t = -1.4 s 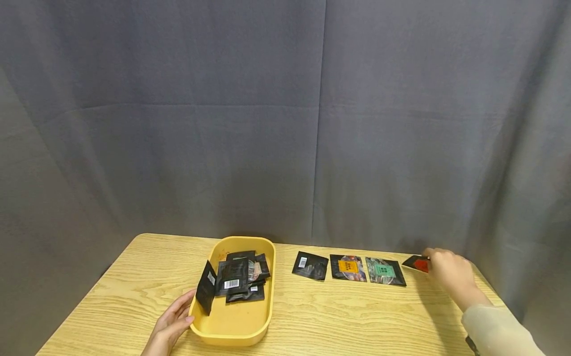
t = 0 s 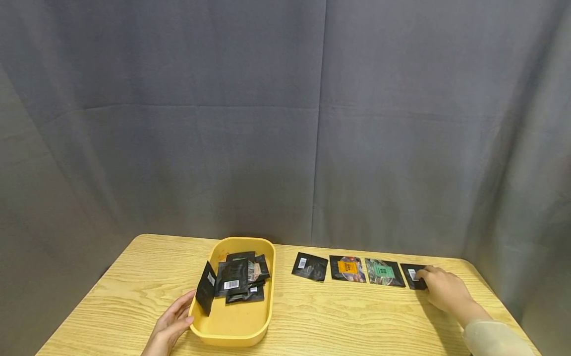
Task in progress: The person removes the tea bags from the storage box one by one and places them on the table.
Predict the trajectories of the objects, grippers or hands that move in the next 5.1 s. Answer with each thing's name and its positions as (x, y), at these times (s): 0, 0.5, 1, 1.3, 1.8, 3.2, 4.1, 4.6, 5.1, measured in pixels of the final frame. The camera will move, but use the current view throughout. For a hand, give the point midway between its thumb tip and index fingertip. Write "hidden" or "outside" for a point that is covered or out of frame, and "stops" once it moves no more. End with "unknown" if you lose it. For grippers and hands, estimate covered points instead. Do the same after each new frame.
right hand: (415, 278) (402, 267) (370, 263) (349, 262) (311, 257) (255, 261) (241, 282) stops

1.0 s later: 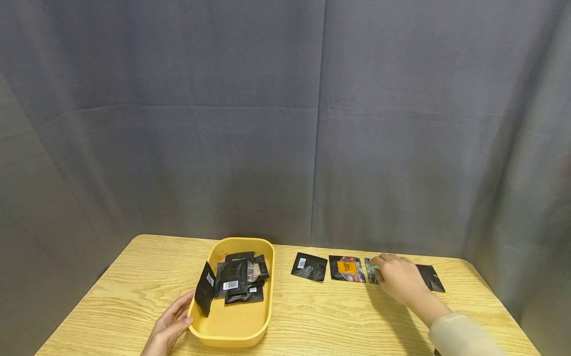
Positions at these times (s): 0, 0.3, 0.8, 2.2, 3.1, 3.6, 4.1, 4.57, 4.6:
right hand: (369, 263) (349, 262) (310, 257) (254, 262) (240, 282) (239, 285) (240, 282) (244, 268) (244, 267)

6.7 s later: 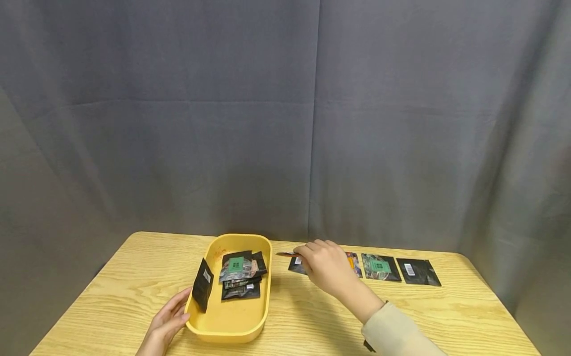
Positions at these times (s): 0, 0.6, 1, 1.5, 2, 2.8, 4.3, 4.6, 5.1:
black tea bag with barcode: (291, 255) (300, 272) (300, 279) (300, 286) stops
right hand: (297, 250) (307, 265) (309, 271) (311, 281) (308, 292) (301, 282) (243, 256) (241, 257) (237, 259)

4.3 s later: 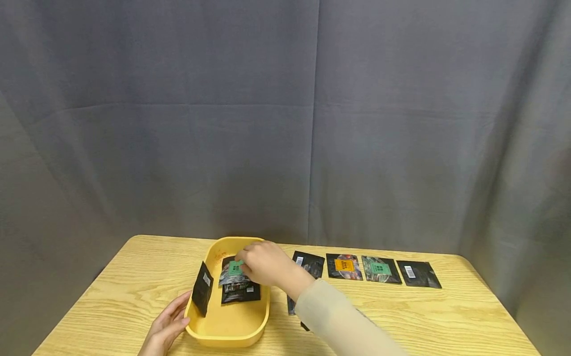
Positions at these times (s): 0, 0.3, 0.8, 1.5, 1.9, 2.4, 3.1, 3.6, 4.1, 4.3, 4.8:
tea bag with green label: (234, 270) (234, 270) (228, 271) (226, 270) (229, 266) (227, 260) (230, 257) (236, 257) (242, 259) (252, 259) (275, 262)
right hand: (243, 259) (241, 260) (237, 262) (237, 268) (241, 264) (242, 256) (241, 247) (245, 248) (253, 251) (260, 253) (283, 256)

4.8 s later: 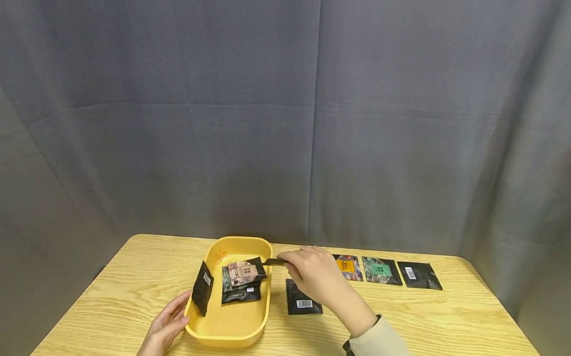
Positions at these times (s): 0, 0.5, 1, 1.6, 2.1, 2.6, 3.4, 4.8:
tea bag with green label: (276, 262) (298, 259) (317, 263) (331, 276) (335, 285) (332, 292) (333, 295) (339, 292)
right hand: (284, 256) (306, 255) (323, 258) (335, 269) (339, 277) (334, 289) (334, 297) (283, 275)

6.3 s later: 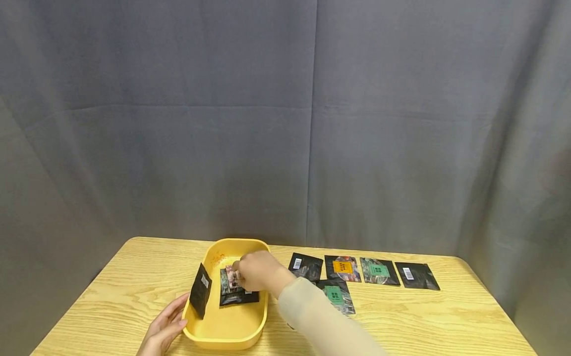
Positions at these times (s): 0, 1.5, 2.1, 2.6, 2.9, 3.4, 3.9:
tea bag with pink label: (235, 276) (233, 267) (234, 258) (245, 259) (256, 266) (285, 278) (320, 282)
right hand: (244, 270) (246, 263) (245, 256) (253, 252) (264, 260) (292, 272) (325, 277)

